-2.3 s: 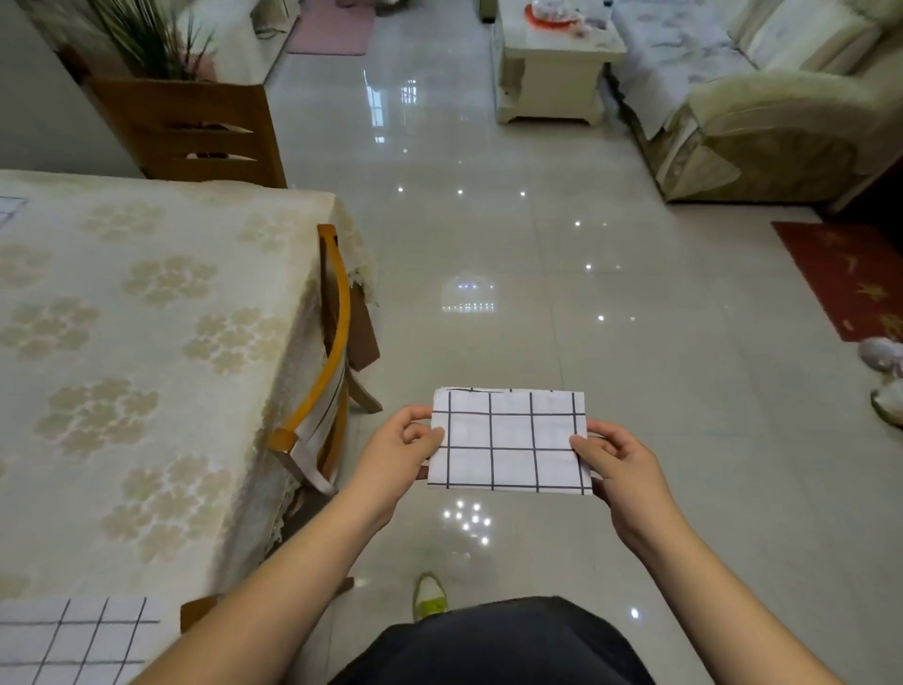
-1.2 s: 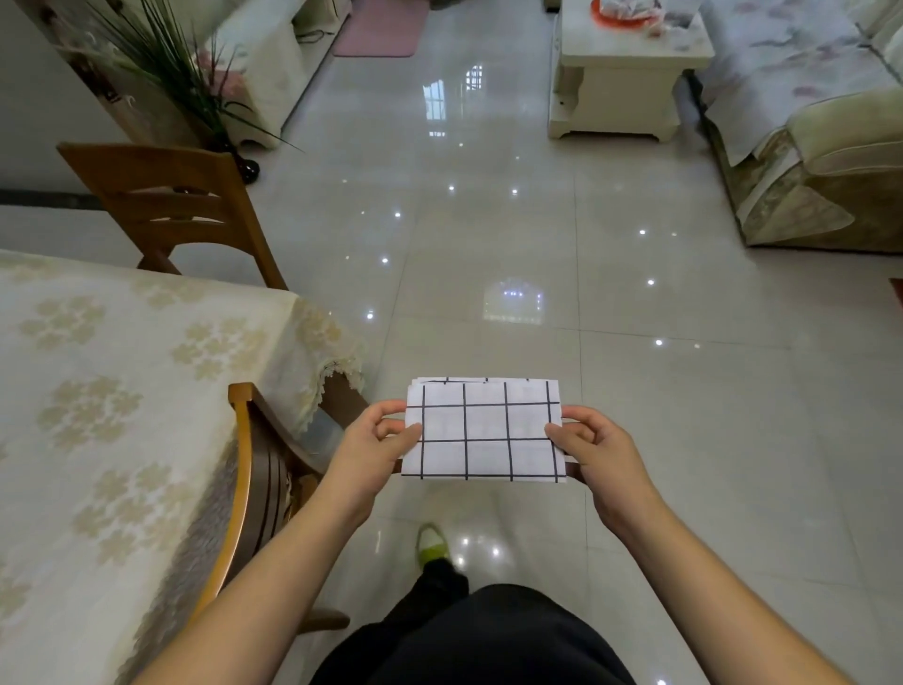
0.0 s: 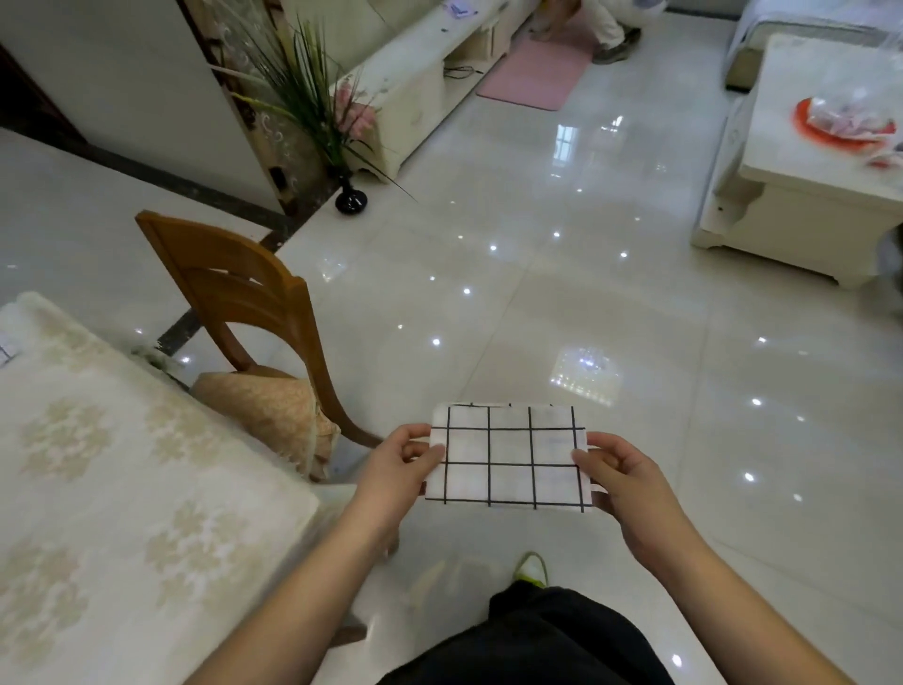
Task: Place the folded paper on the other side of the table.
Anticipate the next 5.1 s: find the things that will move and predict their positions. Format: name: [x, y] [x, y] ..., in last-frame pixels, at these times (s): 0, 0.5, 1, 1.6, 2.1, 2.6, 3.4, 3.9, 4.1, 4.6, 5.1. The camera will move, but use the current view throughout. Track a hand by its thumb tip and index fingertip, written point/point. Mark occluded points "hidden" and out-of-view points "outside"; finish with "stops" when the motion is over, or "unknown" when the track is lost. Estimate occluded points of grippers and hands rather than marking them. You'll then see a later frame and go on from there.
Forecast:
small folded white grid paper: [508, 456] [504, 319] [414, 229] [372, 167] [334, 132] [246, 126] [124, 110] [43, 143] [1, 155] outside outside
left hand: [441, 443]/[433, 426] [444, 316]/[436, 302] [360, 225]/[353, 216] [329, 169]/[321, 162] [299, 134]/[289, 133] [209, 134]/[204, 134] [96, 119]/[87, 124] [20, 156]/[10, 162] outside outside outside
right hand: [577, 455]/[579, 441] [564, 307]/[562, 296] [461, 208]/[460, 200] [407, 143]/[405, 137] [362, 105]/[359, 102] [264, 95]/[260, 94] [128, 76]/[125, 78] [43, 108]/[38, 109] outside outside outside

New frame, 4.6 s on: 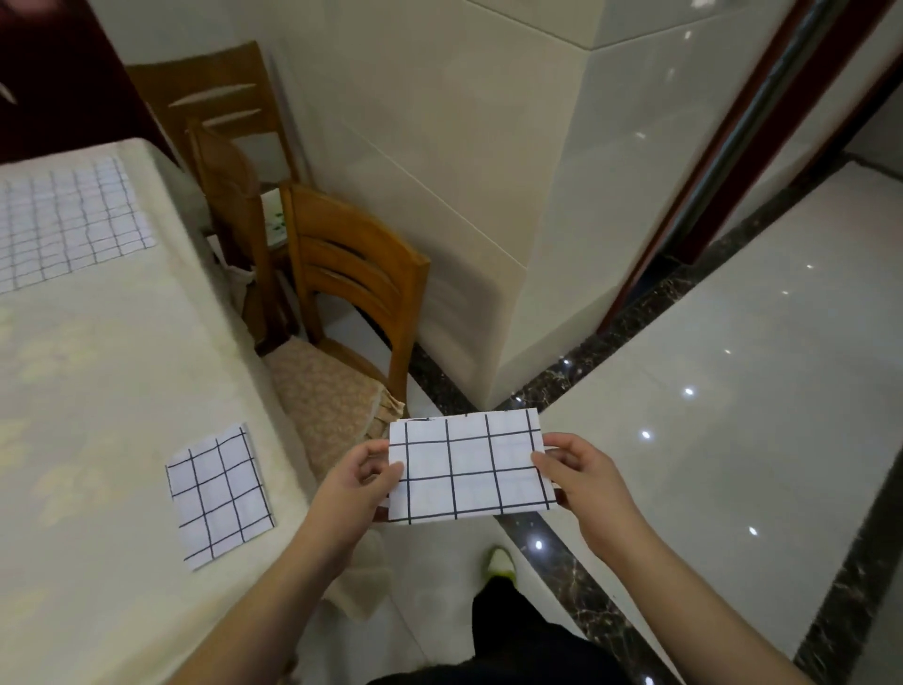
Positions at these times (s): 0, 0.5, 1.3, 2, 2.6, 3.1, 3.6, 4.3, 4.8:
small folded white grid paper: [468, 465] [414, 369] [245, 412] [202, 477] [193, 473] [210, 488] [211, 489] [202, 488] [202, 488]
left hand: [400, 464]/[400, 445] [356, 400]/[346, 389] [221, 479]/[213, 478] [222, 544]/[221, 546] [200, 527]/[188, 552] [236, 497]/[197, 528] [242, 503]/[196, 567] [212, 525]/[173, 562] [287, 636]/outside
right hand: [535, 455]/[533, 440] [458, 347]/[452, 339] [269, 373]/[264, 369] [201, 443]/[194, 440] [175, 441]/[164, 443] [228, 484]/[186, 493] [215, 470]/[173, 474] [200, 478]/[166, 496] [274, 570]/[234, 592]

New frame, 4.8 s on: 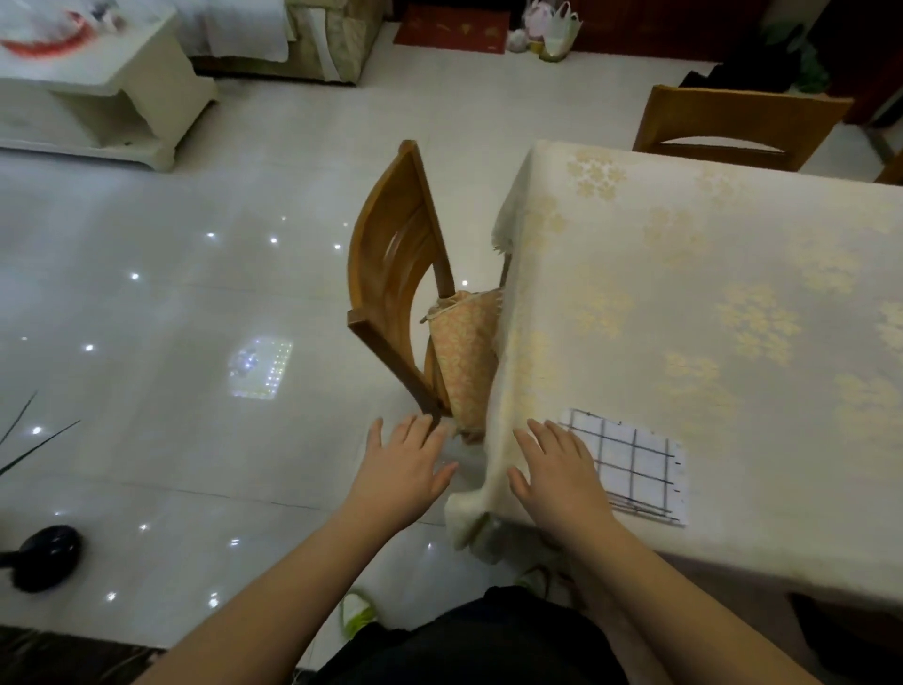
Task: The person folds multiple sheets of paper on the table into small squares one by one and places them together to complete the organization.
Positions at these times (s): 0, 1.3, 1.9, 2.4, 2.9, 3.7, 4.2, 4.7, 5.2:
left hand: [455, 457]/[444, 417] [210, 286]/[215, 265] [176, 162]/[194, 140] [249, 78]/[274, 79] [344, 20]/[363, 27] outside/[466, 9] outside outside outside
right hand: [511, 473]/[520, 438] [246, 274]/[261, 252] [231, 186]/[254, 191] [285, 106]/[306, 119] [367, 51]/[385, 67] [468, 5]/[485, 19] outside/[587, 19] outside/[663, 16] outside/[737, 19]

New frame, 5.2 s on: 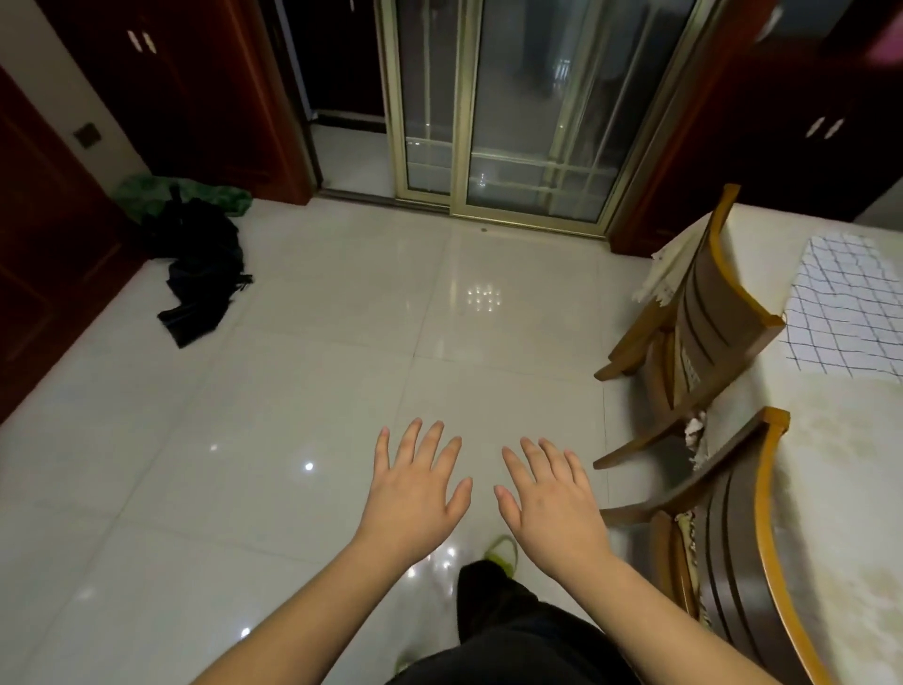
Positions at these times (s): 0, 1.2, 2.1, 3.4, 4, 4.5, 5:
left hand: [463, 483]/[446, 454] [514, 192]/[505, 196] [619, 97]/[614, 104] [727, 76]/[732, 80] [811, 87]/[831, 92] [865, 95]/[890, 106] outside
right hand: [504, 488]/[516, 465] [540, 199]/[550, 207] [629, 125]/[635, 141] [733, 92]/[749, 100] [814, 103]/[838, 112] [865, 112]/[881, 130] outside

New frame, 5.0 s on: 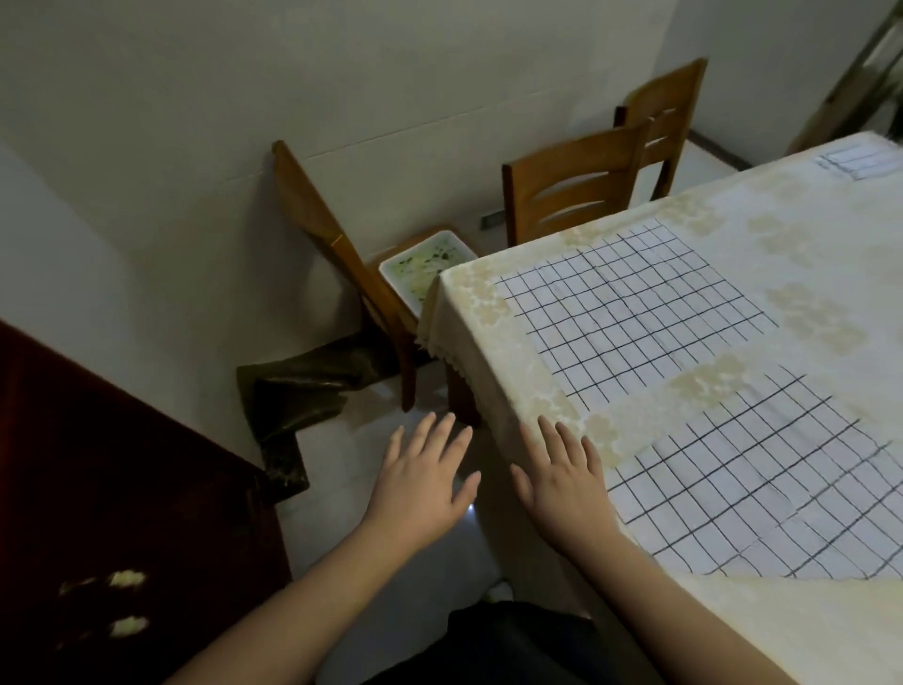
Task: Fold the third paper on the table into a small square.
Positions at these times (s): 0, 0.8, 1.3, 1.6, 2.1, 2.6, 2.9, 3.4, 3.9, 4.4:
white grid paper sheet: [634, 311] [634, 311] [634, 311] [634, 311] [634, 311] [624, 299] [629, 282] [671, 218] [623, 266] [592, 292]
left hand: [474, 471]/[462, 431] [518, 332]/[529, 311] [541, 298]/[559, 289] [567, 303]/[574, 300] [591, 302]/[617, 292] [574, 295]/[600, 297] [587, 277]/[599, 279] [650, 190]/[654, 192] [554, 264]/[561, 264] [545, 290]/[552, 295]
right hand: [517, 471]/[529, 436] [545, 365]/[563, 363] [561, 334]/[583, 336] [599, 325]/[618, 333] [621, 348]/[651, 334] [640, 351]/[649, 338] [657, 329]/[660, 322] [744, 269]/[742, 244] [611, 362]/[619, 339] [577, 358]/[588, 355]

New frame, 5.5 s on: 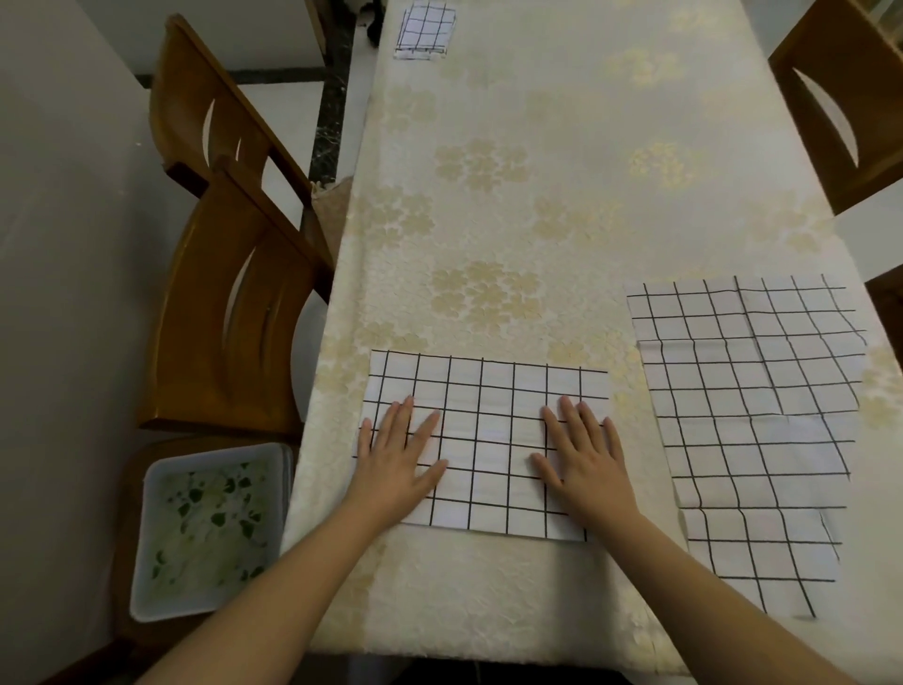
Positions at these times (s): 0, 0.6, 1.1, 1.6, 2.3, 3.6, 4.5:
white grid paper sheet: [485, 442] [485, 446] [478, 452] [492, 469] [512, 490] [589, 487] [584, 490]
left hand: [444, 457]/[433, 407] [362, 483]/[343, 465] [363, 504]/[348, 502] [377, 523]/[379, 520] [348, 501]/[357, 467] [508, 456]/[503, 451] [501, 453]/[492, 456]
right hand: [537, 451]/[548, 408] [494, 510]/[492, 467] [466, 554]/[464, 502] [431, 577]/[434, 521] [504, 582]/[486, 536] [673, 503]/[679, 484] [673, 463]/[683, 463]

